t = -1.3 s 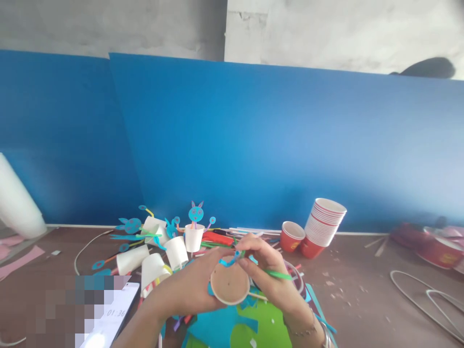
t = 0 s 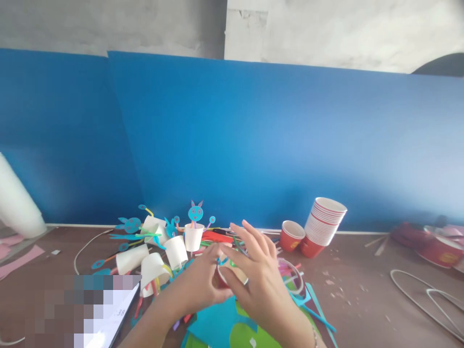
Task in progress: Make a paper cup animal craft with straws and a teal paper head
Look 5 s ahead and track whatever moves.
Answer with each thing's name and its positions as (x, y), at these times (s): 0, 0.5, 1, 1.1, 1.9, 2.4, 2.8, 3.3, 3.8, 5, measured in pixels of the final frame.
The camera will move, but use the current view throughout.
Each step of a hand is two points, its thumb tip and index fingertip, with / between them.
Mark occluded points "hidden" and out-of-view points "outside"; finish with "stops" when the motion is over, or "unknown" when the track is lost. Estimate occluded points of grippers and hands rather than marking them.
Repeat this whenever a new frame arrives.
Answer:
red paper cup: (225, 278) (228, 268) (230, 276) (229, 275) (231, 275) (232, 278) (233, 280) (230, 278) (232, 288) (242, 305)
bundle of blue, green and pink straws: (223, 261) (235, 263) (247, 274) (246, 274) (242, 267) (250, 272) hidden hidden hidden (249, 273)
left hand: (227, 288)/(234, 255) (229, 285)/(234, 257) (233, 299)/(242, 257) (234, 299)/(242, 254) (237, 304)/(242, 259) (240, 308)/(243, 257) (237, 305)/(247, 267) (237, 306)/(244, 261) (238, 303)/(251, 280) (238, 335)/(249, 298)
right hand: (229, 263)/(218, 252) (242, 265)/(234, 267) (248, 275)/(239, 283) (248, 273)/(239, 282) (236, 263)/(229, 278) (243, 272)/(235, 278) (237, 271)/(233, 284) (238, 270)/(233, 278) (235, 267)/(233, 276) (230, 262)/(234, 279)

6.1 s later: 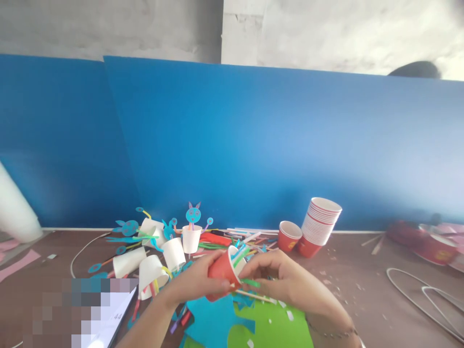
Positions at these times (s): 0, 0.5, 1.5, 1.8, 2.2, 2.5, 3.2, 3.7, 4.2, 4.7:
red paper cup: (224, 273) (220, 279) (223, 301) (226, 291) (222, 249) (220, 247) (227, 256) (229, 255) (234, 260) (227, 277)
bundle of blue, green and pink straws: (241, 256) (242, 255) (244, 281) (252, 272) (222, 233) (227, 236) (240, 252) (241, 247) (245, 249) (237, 260)
left hand: (230, 285)/(234, 258) (223, 286)/(236, 259) (226, 310)/(239, 287) (229, 320)/(243, 281) (231, 267)/(221, 236) (229, 261)/(218, 234) (233, 272)/(222, 240) (237, 270)/(229, 248) (226, 255)/(232, 247) (217, 245)/(218, 260)
right hand: (246, 284)/(239, 283) (242, 268)/(237, 286) (238, 294)/(233, 325) (247, 293)/(237, 313) (242, 261)/(248, 276) (238, 272)/(257, 292) (242, 253)/(239, 252) (240, 246)/(239, 250) (234, 248)/(227, 249) (228, 264)/(224, 264)

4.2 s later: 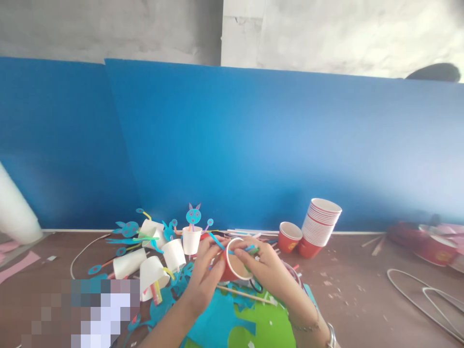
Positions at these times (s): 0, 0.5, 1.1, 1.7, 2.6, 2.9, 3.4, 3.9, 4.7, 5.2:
red paper cup: (235, 261) (228, 278) (235, 263) (236, 263) (240, 269) (224, 254) (214, 243) (226, 259) (231, 263) (235, 307)
bundle of blue, green and pink straws: (245, 250) (237, 261) (245, 251) (244, 247) (251, 252) (224, 229) (209, 220) (224, 229) (236, 231) (235, 270)
left hand: (226, 257)/(233, 248) (218, 246)/(219, 261) (244, 290)/(236, 256) (247, 286)/(238, 252) (244, 294)/(244, 265) (233, 260)/(228, 240) (218, 242)/(221, 234) (220, 250)/(235, 245) (210, 239)/(214, 242) (226, 274)/(220, 283)
right hand: (234, 249)/(228, 250) (229, 265)/(225, 265) (246, 247)/(243, 250) (244, 246)/(242, 256) (251, 241)/(248, 247) (254, 239)/(248, 238) (221, 268)/(220, 280) (245, 232)/(242, 243) (248, 240)/(249, 251) (249, 293)/(253, 286)

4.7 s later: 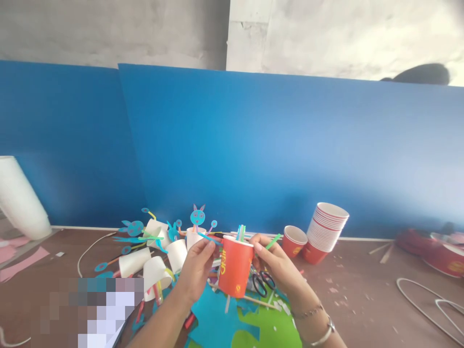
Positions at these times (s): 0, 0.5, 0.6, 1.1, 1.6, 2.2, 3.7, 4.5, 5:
red paper cup: (236, 266) (240, 311) (240, 314) (236, 310) (234, 278) (236, 272) (222, 239) stops
bundle of blue, green and pink straws: (241, 234) (239, 273) (239, 277) (233, 281) (239, 255) (233, 243) (222, 215) stops
left hand: (215, 241)/(219, 244) (231, 277)/(225, 285) (232, 284)/(219, 291) (228, 281)/(219, 294) (218, 239)/(227, 245) (219, 242)/(228, 240) (226, 245)/(220, 231) (226, 247)/(221, 234) (225, 248)/(222, 237)
right hand: (253, 243)/(253, 254) (254, 297)/(258, 290) (253, 304)/(257, 297) (249, 299)/(257, 297) (248, 275)/(254, 275) (254, 238)/(250, 249) (216, 264)/(214, 269) (212, 269)/(214, 282) (211, 272)/(212, 283)

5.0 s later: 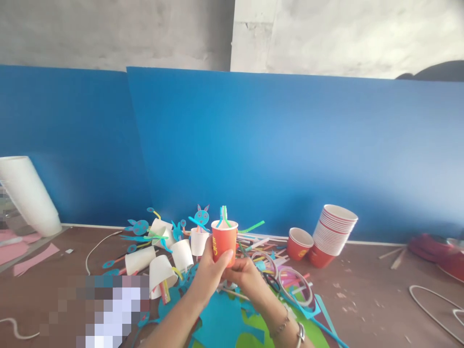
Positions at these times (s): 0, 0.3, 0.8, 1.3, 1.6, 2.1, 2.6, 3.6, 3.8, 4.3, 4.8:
red paper cup: (225, 243) (227, 244) (222, 241) (228, 244) (223, 241) (228, 244) (228, 244) (228, 245) (227, 243) (240, 249) (238, 257)
bundle of blue, green and pink straws: (224, 217) (226, 217) (222, 223) (228, 217) (222, 224) (228, 217) (228, 220) (228, 223) (227, 218) (241, 226) (235, 234)
left hand: (229, 248)/(226, 237) (232, 251)/(229, 238) (227, 246)/(224, 236) (235, 252)/(229, 235) (227, 246)/(225, 234) (234, 250)/(232, 239) (233, 250)/(229, 238) (234, 252)/(229, 236) (234, 252)/(228, 234) (230, 248)/(227, 230) (211, 232)/(210, 234)
right hand: (215, 273)/(216, 283) (218, 272)/(220, 281) (210, 291)/(212, 300) (216, 270)/(216, 279) (214, 295)/(216, 306) (215, 272)/(216, 284) (212, 285)/(216, 296) (225, 289)/(226, 297) (222, 275)/(220, 283) (239, 249)/(233, 238) (237, 259)/(231, 244)

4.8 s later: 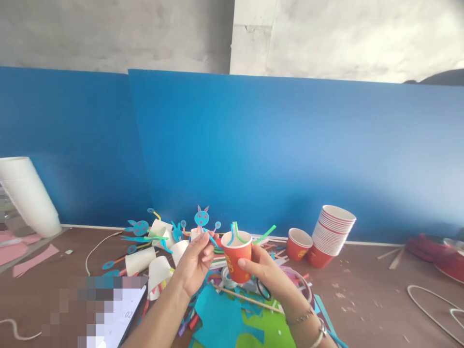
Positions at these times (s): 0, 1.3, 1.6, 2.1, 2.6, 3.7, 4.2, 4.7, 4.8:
red paper cup: (238, 257) (234, 259) (227, 258) (232, 271) (231, 268) (233, 263) (230, 272) (233, 264) (233, 258)
bundle of blue, green and pink straws: (235, 234) (233, 233) (224, 234) (236, 247) (232, 242) (232, 237) (226, 249) (230, 237) (234, 231)
left hand: (212, 233)/(211, 235) (229, 248)/(216, 225) (228, 241)/(211, 223) (237, 260)/(225, 229) (234, 252)/(220, 229) (230, 247)/(219, 229) (225, 242)/(224, 241) (222, 240)/(224, 230) (231, 248)/(233, 238)
right hand: (237, 259)/(231, 245) (232, 257)/(228, 251) (250, 242)/(242, 234) (249, 252)/(259, 265) (252, 240)/(251, 245) (231, 273)/(231, 254) (233, 288)/(230, 265) (232, 273)/(231, 263) (230, 266)/(230, 253)

